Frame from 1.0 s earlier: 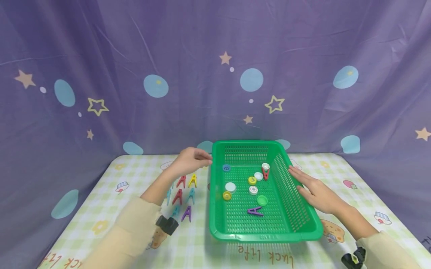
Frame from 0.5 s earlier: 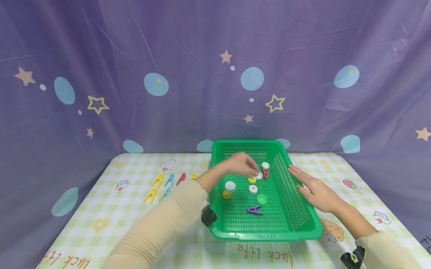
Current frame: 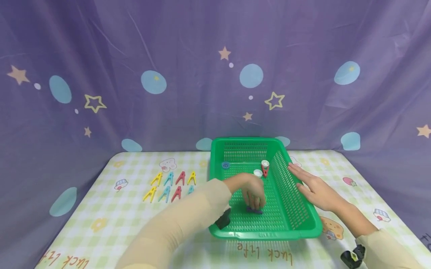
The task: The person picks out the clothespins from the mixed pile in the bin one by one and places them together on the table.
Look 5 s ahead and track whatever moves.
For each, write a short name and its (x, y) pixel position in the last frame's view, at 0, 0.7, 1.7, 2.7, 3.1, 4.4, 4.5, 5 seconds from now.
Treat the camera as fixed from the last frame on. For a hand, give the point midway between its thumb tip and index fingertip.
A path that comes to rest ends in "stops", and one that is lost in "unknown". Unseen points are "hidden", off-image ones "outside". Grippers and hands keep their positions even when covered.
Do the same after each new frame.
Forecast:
purple clothespin: (255, 211) (248, 191) (245, 191) (251, 191) (243, 192) (209, 185) (206, 184) (193, 185)
left hand: (258, 207) (244, 187) (243, 188) (249, 189) (242, 190) (206, 180) (203, 179) (190, 180)

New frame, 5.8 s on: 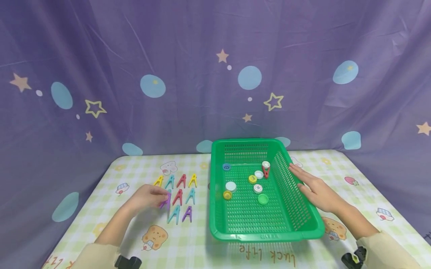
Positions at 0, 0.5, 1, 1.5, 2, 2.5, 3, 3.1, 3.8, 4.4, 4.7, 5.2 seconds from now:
purple clothespin: (166, 201) (161, 213) stops
red clothespin: (266, 173) (266, 173) (266, 173) (266, 173) (266, 173) (266, 173) (266, 173) (267, 173) (257, 179) (248, 184) (248, 185) (253, 189)
left hand: (163, 196) (158, 206) (158, 203) (175, 173) (218, 153) (244, 160) (258, 168) (263, 173) (255, 179) (245, 178) (245, 181) (246, 188)

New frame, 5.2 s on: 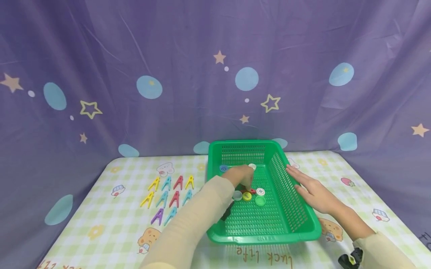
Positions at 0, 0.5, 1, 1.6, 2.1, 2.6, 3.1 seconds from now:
red clothespin: (251, 191) (251, 193) (250, 189) (245, 183) (220, 173) (182, 175) hidden
left hand: (244, 189) (247, 193) (246, 191) (242, 183) (218, 172) (179, 174) unknown

